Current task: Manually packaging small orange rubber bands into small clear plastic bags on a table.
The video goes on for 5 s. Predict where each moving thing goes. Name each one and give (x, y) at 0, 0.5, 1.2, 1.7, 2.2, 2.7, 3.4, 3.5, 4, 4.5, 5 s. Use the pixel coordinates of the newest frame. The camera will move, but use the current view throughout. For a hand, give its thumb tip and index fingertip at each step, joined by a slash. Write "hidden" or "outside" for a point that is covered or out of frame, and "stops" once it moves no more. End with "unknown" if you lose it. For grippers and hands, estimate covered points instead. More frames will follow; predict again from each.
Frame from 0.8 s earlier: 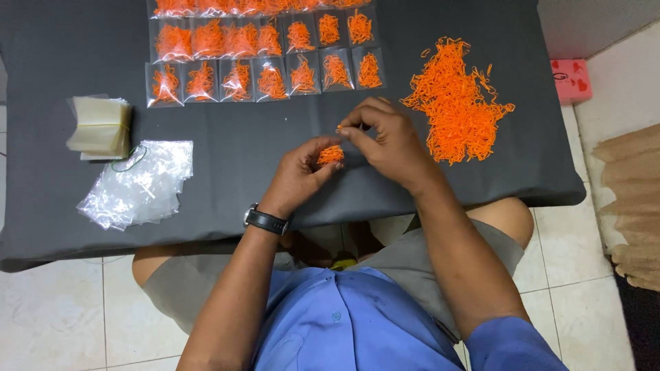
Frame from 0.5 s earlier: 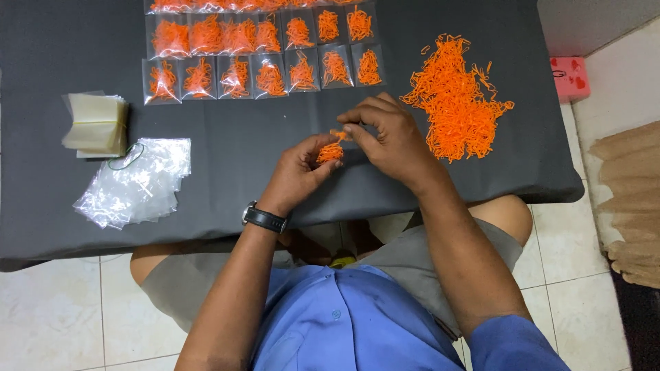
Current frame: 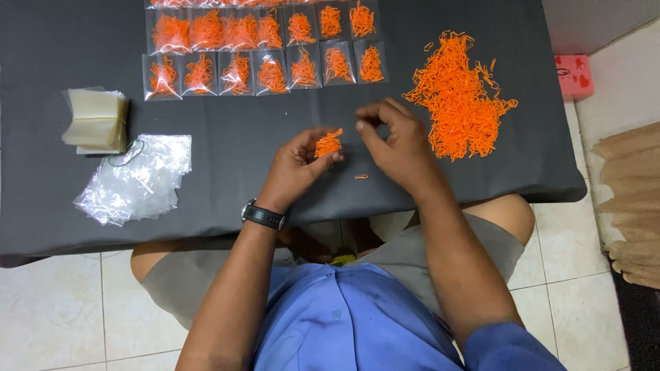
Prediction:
small clear bag of orange rubber bands: (328, 145) (335, 147) (330, 148) (330, 148) (313, 136) (317, 139) (321, 139) (328, 146) (332, 153) (323, 141) (301, 134)
small orange rubber band: (361, 176) (365, 165) (333, 136) hidden hidden hidden hidden hidden hidden hidden hidden
small orange rubber band: hidden (410, 129) (410, 129) (410, 129) (410, 129) (422, 118) (437, 111) (424, 111) hidden hidden hidden
left hand: (340, 157)/(336, 127) (333, 145)/(337, 134) (336, 157)/(338, 134) (340, 156)/(338, 132) (318, 133)/(316, 131) (327, 143)/(321, 127) (332, 152)/(322, 124) (339, 160)/(332, 131) (341, 165)/(340, 136) (318, 140)/(320, 126) (301, 129)/(298, 126)
right hand: (359, 125)/(355, 119) (371, 165)/(372, 165) (340, 133)/(336, 131) (344, 127)/(336, 126) (329, 172)/(333, 171) (429, 121)/(436, 112) (439, 111)/(443, 102) (430, 109)/(437, 97) (337, 131)/(333, 122) (356, 152)/(351, 141) (323, 173)/(328, 147)

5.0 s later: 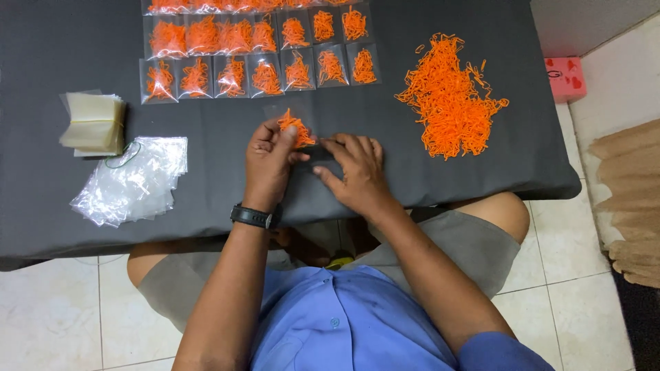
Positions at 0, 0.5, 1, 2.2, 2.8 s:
small clear bag of orange rubber bands: (294, 130) (280, 122) (271, 121) (273, 28) (273, 24)
left hand: (293, 125)/(291, 123) (283, 125)/(270, 104) (268, 123)/(268, 114) (265, 24)/outside (301, 62)/(299, 39)
right hand: (316, 169)/(321, 143) (331, 155)/(330, 147) (333, 157)/(331, 151) stops

